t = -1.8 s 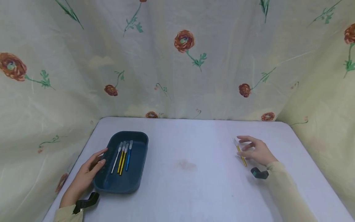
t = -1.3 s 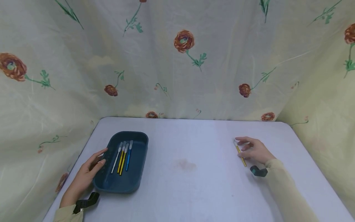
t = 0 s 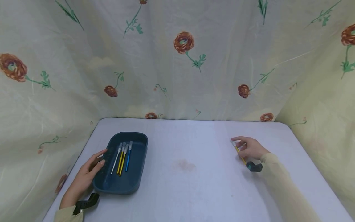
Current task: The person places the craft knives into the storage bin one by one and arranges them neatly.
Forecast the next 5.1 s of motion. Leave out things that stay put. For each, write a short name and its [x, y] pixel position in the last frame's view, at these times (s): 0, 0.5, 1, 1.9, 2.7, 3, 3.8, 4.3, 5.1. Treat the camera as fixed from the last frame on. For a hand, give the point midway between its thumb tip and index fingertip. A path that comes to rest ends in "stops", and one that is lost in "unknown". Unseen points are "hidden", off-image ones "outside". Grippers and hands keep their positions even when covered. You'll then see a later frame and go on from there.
yellow craft knife: [239, 153] [238, 152] [239, 153] [238, 150] [228, 145] [224, 142] [208, 139] [199, 138] [185, 137]
right hand: [234, 144] [234, 144] [234, 144] [236, 141] [227, 136] [223, 133] [209, 130] [201, 128] [188, 127]

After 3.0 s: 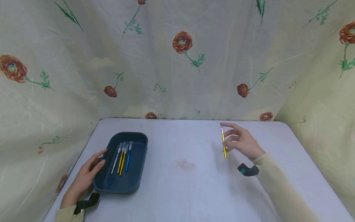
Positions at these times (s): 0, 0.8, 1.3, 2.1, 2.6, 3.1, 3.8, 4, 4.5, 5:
yellow craft knife: [224, 141] [207, 139] [198, 137] [184, 136] [172, 137] [160, 140] [143, 144] [140, 145] [133, 147] [126, 151]
right hand: [223, 132] [208, 129] [200, 128] [187, 127] [176, 127] [164, 129] [148, 133] [146, 134] [139, 137] [132, 141]

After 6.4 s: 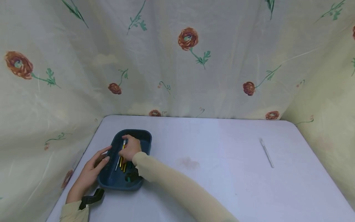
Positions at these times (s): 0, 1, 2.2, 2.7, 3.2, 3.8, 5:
right hand: [129, 143] [127, 145] [125, 139] [132, 135] [136, 131] [151, 130] [191, 135]

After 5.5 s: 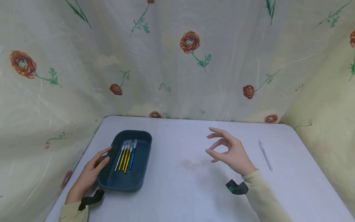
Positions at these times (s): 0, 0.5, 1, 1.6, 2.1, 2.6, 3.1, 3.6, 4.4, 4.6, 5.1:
silver craft knife: [266, 155] [266, 155] [266, 155] [266, 155] [266, 155] [266, 155] [266, 155] [265, 156] [264, 157] [262, 156] [251, 154]
right hand: [210, 138] [231, 138] [257, 138] [265, 143] [265, 144] [261, 148] [258, 150] [257, 150] [257, 149] [255, 148] [244, 144]

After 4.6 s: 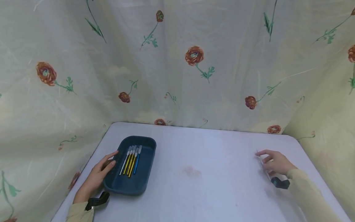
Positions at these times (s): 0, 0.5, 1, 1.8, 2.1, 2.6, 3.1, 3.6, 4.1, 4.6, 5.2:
silver craft knife: [263, 165] [251, 161] [235, 152] [209, 148] [199, 147] [180, 148] [167, 148] [159, 150] [151, 149] [150, 149] [142, 150]
right hand: [258, 157] [246, 152] [231, 144] [208, 140] [199, 140] [182, 141] [170, 140] [162, 142] [155, 142] [154, 142] [146, 141]

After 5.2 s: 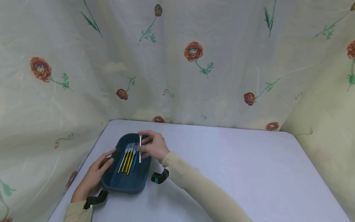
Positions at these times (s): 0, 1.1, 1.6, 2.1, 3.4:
silver craft knife: [140, 147] [129, 151] [128, 154] [125, 155] hidden
right hand: [144, 139] [134, 146] [133, 149] [131, 147] unknown

